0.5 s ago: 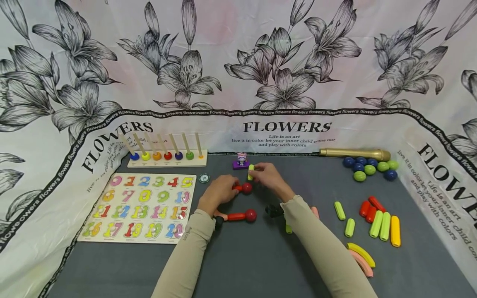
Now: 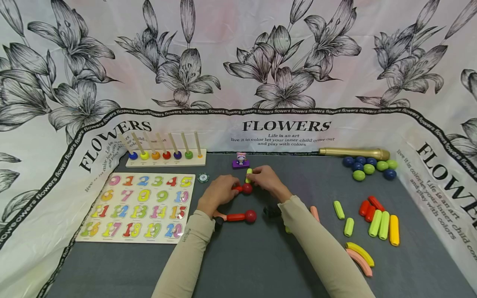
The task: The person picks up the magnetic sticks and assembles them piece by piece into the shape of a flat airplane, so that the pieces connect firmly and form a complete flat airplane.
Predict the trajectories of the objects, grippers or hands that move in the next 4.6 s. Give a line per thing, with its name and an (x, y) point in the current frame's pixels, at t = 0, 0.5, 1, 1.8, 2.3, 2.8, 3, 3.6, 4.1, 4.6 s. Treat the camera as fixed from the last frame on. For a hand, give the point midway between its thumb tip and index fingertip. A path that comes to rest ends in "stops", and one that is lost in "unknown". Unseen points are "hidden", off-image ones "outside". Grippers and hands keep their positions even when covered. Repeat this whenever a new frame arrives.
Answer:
short light green stick: (287, 228) (287, 228) (287, 228) (287, 228) (287, 220) (267, 226) (255, 233) (254, 232) (256, 233) (258, 234)
left hand: (243, 189) (243, 190) (243, 190) (246, 208) (249, 216) (249, 216) (249, 216) (249, 217) stops
right hand: (251, 175) (252, 175) (252, 176) (283, 192) (288, 221) (270, 228) (261, 235) (257, 232) (259, 224) (261, 225)

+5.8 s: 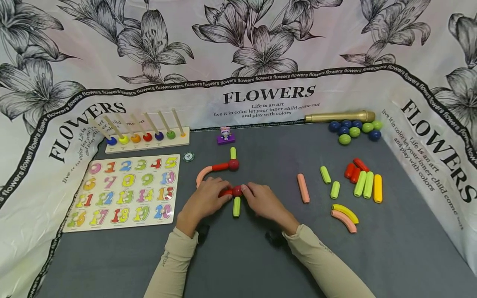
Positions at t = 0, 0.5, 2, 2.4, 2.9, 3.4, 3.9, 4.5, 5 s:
green ball: (344, 139) (344, 139) (344, 139) (344, 139) (338, 143) (283, 142) (239, 141) (233, 144) (233, 144)
left hand: (236, 192) (236, 193) (236, 155) stops
right hand: (248, 193) (293, 198) (340, 192) (344, 147) (340, 142) (286, 141) (245, 140) (246, 138) (295, 126)

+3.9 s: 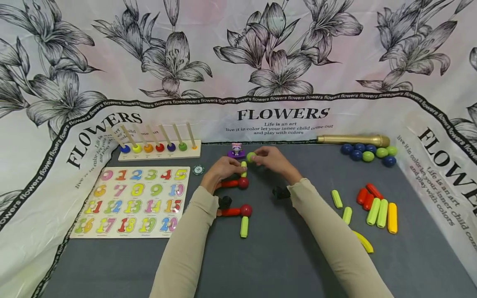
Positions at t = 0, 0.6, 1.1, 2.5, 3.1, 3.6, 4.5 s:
green ball: (250, 156) (244, 159) stops
right hand: (256, 156) (258, 153) (307, 144) (252, 154) (321, 167) (355, 217) (355, 232)

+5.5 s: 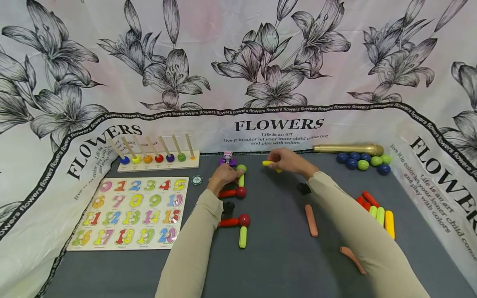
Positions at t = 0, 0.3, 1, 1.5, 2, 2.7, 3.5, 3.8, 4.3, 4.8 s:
curved yellow stick: (272, 165) (262, 162) (251, 161) stops
right hand: (272, 165) (262, 162) (250, 161) (257, 161) (277, 158) (324, 173) (350, 204) (357, 203) (355, 176) (343, 158)

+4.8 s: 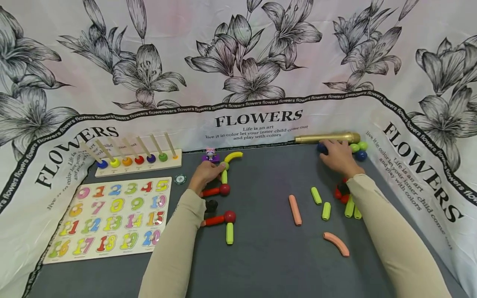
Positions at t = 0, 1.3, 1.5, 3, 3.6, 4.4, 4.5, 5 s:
dark blue ball: (322, 148) (259, 159) (254, 159) (248, 159) stops
straight pink stick: (295, 209) (295, 209) (295, 209) (295, 209) (285, 201) (250, 176) stops
right hand: (323, 148) (261, 157) (254, 158) (297, 190) (287, 200) (254, 177) stops

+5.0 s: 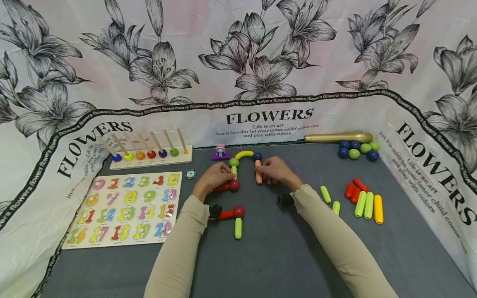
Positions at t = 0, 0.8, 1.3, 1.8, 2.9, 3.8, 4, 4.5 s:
green ball: hidden hidden (357, 154) hidden (354, 157) (267, 188) (263, 189) (261, 185)
left hand: (236, 175) (237, 175) (239, 172) (263, 157) (267, 165) (267, 164) (266, 166) (254, 163)
right hand: (263, 172) (267, 177) (301, 173) (346, 152) (352, 158) (271, 189) (266, 189) (265, 187)

